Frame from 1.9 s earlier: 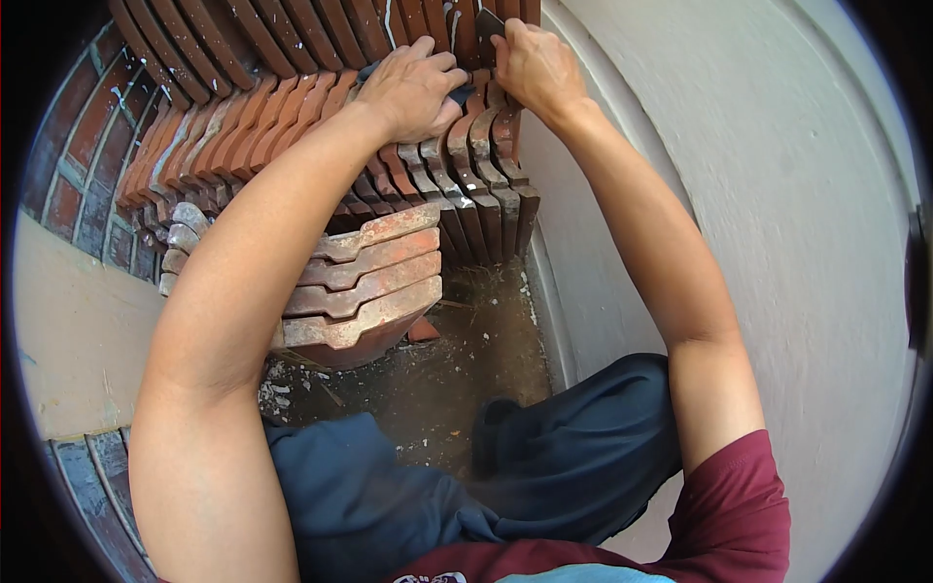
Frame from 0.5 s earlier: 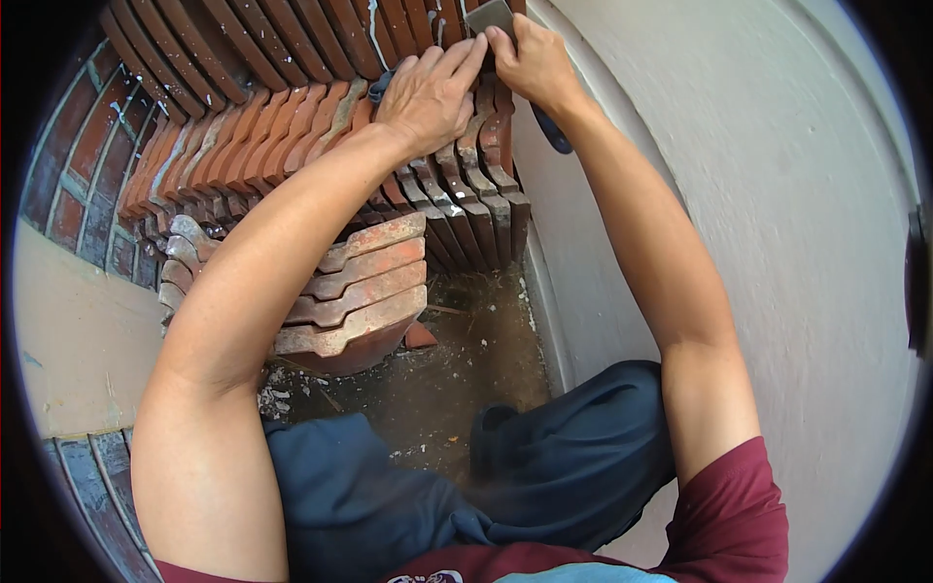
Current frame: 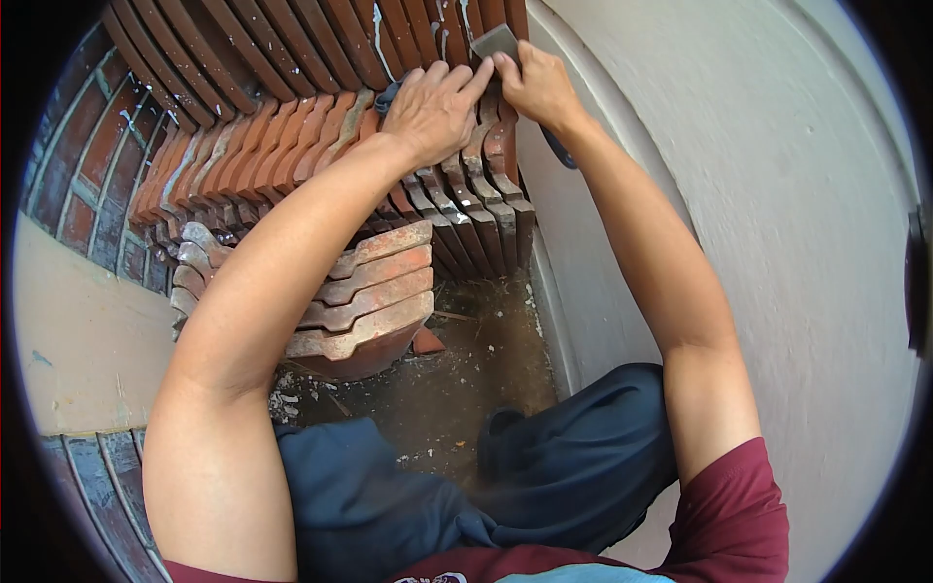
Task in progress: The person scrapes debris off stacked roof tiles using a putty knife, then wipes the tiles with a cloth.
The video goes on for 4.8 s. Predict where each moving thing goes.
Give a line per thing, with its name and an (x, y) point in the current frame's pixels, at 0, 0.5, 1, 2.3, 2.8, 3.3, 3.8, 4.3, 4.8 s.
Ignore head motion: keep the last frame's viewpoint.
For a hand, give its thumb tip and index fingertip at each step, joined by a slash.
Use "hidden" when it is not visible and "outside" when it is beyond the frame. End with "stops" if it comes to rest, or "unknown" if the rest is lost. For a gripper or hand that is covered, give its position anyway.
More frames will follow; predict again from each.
metal putty knife with blue handle: (499, 45) (495, 30) (492, 16) (490, 3) outside (493, 18) outside (492, 24) (478, 4)
left hand: (465, 110)/(486, 60) (465, 105)/(483, 41) (464, 102)/(480, 31) (466, 91)/(467, 12) (471, 93)/(475, 13) (468, 100)/(482, 22) (468, 70)/outside (471, 102)/(477, 30) (468, 95)/(458, 12)
right hand: (495, 53)/(514, 62) (490, 42)/(511, 52) (493, 31)/(512, 41) (484, 17)/(501, 27) (493, 11)/(508, 22) (491, 26)/(506, 37) outside/(500, 7) (492, 37)/(507, 48) (475, 21)/(494, 28)

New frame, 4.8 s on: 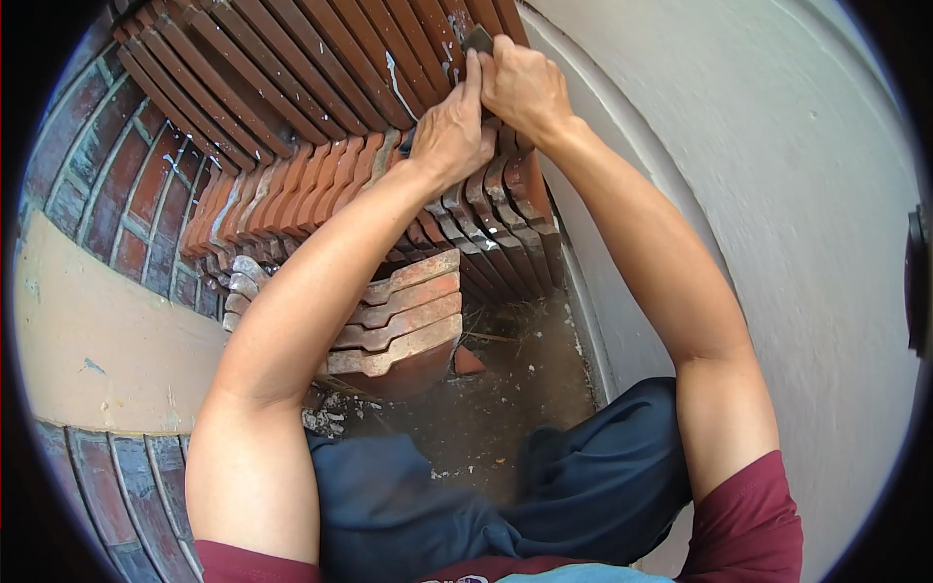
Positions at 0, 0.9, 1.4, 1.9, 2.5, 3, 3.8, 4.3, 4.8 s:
metal putty knife with blue handle: (480, 41) (475, 38) (476, 24) (474, 27) (469, 19) (464, 25) (467, 27) (469, 14) (484, 3)
left hand: (484, 129)/(463, 51) (511, 120)/(466, 51) (510, 110)/(462, 39) (511, 109)/(462, 40) (509, 104)/(458, 31) (510, 111)/(454, 36) (510, 117)/(454, 34) (519, 102)/(455, 25) (527, 86)/(467, 12)
right hand: (479, 57)/(499, 61) (478, 53)/(498, 51) (476, 41)/(496, 40) (478, 41)/(497, 39) (471, 37)/(490, 36) (471, 41)/(488, 40) (472, 43)/(491, 45) (472, 28)/(492, 28) (484, 12)/(505, 12)

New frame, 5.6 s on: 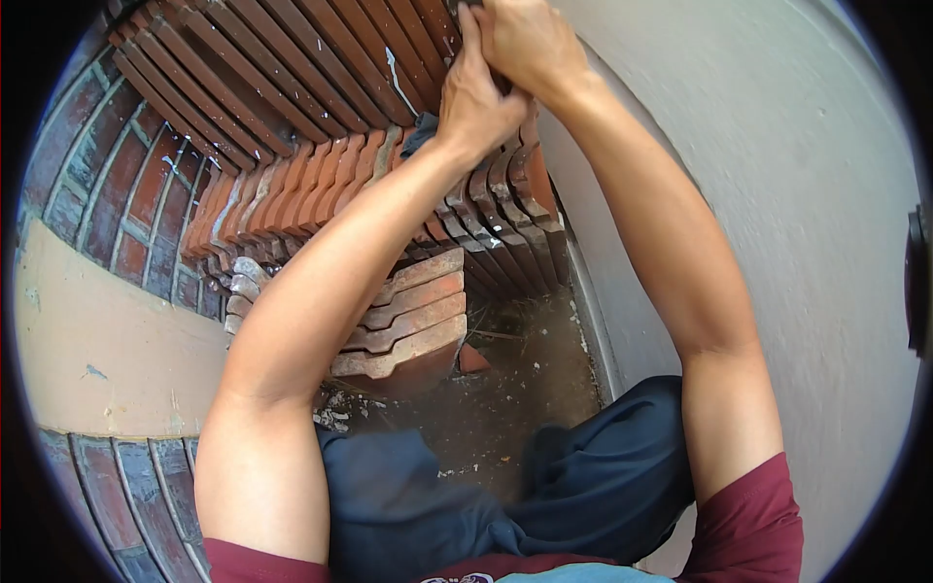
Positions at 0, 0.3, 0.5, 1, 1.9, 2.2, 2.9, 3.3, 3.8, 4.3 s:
metal putty knife with blue handle: (469, 3) (494, 10) (463, 1) (466, 17) (543, 62) (570, 58) (563, 73) (579, 63) (560, 62) (527, 83)
dark blue-grey cloth: (420, 136) (420, 136) (420, 136) (420, 136) (485, 125) (475, 36) (484, 71) (448, 72) (455, 119) (451, 123)
left hand: (530, 81)/(456, 7) (547, 92)/(473, 17) (539, 77)/(454, 14) (533, 100)/(463, 29) (474, 143)/(474, 125) (466, 7)/outside (464, 42)/(478, 33) outside (490, 129)/(501, 112) (488, 117)/(484, 95)
right hand: (473, 11)/(491, 9) (497, 21)/(514, 22) (478, 12)/(495, 12) (479, 33)/(491, 29) (549, 68)/(565, 73) (571, 68)/(582, 77) (564, 81)/(574, 87) (581, 72)/(590, 81) (565, 75)/(574, 78) (533, 97)/(544, 103)

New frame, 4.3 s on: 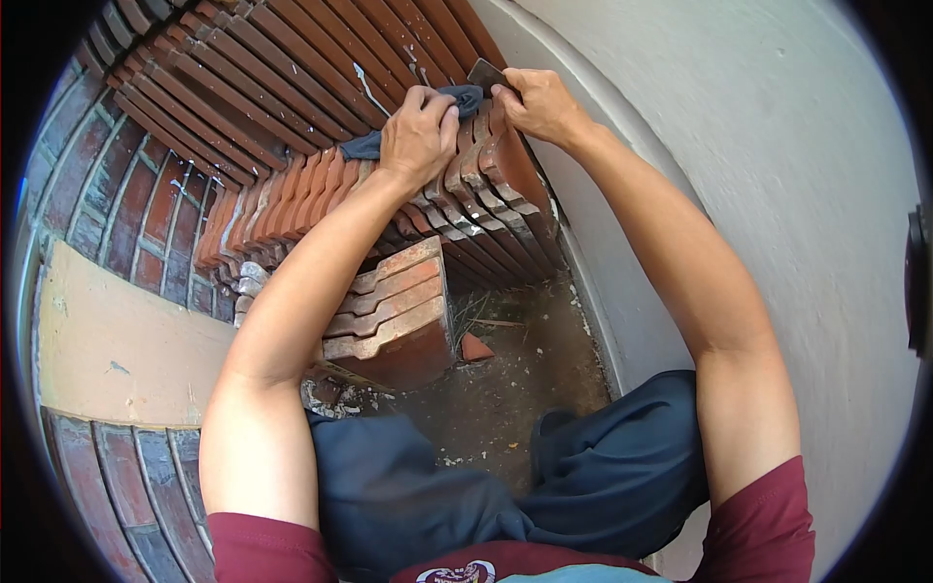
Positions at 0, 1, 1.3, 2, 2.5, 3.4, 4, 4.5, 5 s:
metal putty knife with blue handle: (488, 76) (467, 81) (463, 82) (457, 75) (452, 66) (438, 41) (447, 52) (432, 20) outside
dark blue-grey cloth: (413, 122) (387, 146) (393, 145) (392, 147) (389, 148) (387, 149) (393, 146) (392, 3) (372, 120)
left hand: (455, 113)/(449, 93) (459, 99)/(447, 98) (472, 107)/(456, 94) (463, 109)/(457, 88) (459, 104)/(453, 80) (442, 73)/(440, 45) (455, 92)/(454, 58) (396, 9)/outside (424, 34)/outside
right hand: (495, 88)/(508, 92) (476, 92)/(487, 93) (476, 98)/(482, 99) (474, 99)/(480, 94) (471, 90)/(477, 86) (455, 61)/(463, 56) (460, 77)/(466, 70) (403, 2)/outside (426, 19)/(437, 13)

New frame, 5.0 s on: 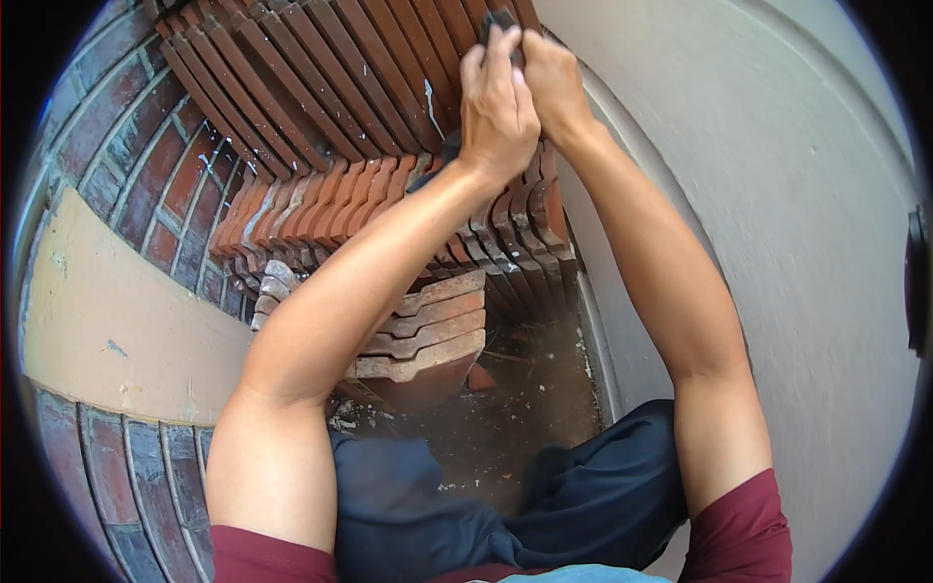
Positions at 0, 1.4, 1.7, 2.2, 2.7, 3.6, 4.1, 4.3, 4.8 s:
metal putty knife with blue handle: (504, 19) hidden (500, 36) (512, 51) (523, 80) (538, 126) (539, 123) (552, 120) (526, 119)
dark blue-grey cloth: (452, 146) (485, 156) (490, 43) (457, 148) (495, 176) (473, 170) stops
left hand: (516, 73)/(513, 29) (483, 19)/outside (509, 82)/(506, 46) (524, 100)/(519, 63) (504, 50)/(502, 12) (559, 166)/(548, 143) (548, 165)/(535, 139) (541, 168)/(526, 136) (548, 177)/(526, 129)
right hand: (509, 55)/(518, 51) (476, 10)/(488, 9) (509, 63)/(518, 64) (520, 80)/(528, 83) (503, 43)/(506, 39) (552, 148)/(557, 144) (547, 138)/(552, 137) (567, 136)/(573, 138) (540, 131)/(550, 134)

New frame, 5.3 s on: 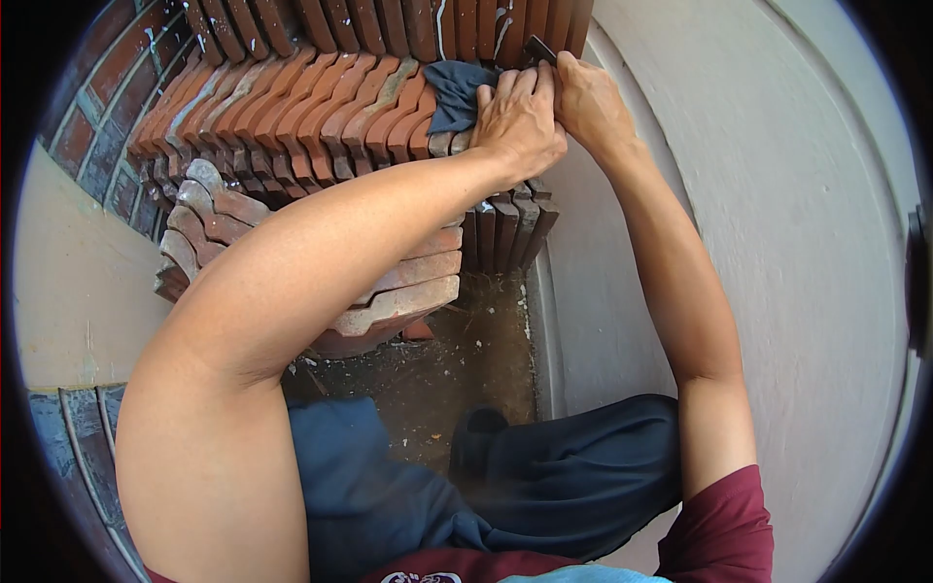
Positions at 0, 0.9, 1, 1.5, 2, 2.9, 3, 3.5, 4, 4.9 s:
left hand: (551, 120)/(542, 60) (559, 125)/(543, 66) (557, 124)/(543, 70) (560, 127)/(545, 73) (554, 131)/(545, 78) (553, 136)/(546, 81) (551, 137)/(545, 81) (558, 134)/(543, 70) (560, 137)/(544, 77) (555, 138)/(543, 63)

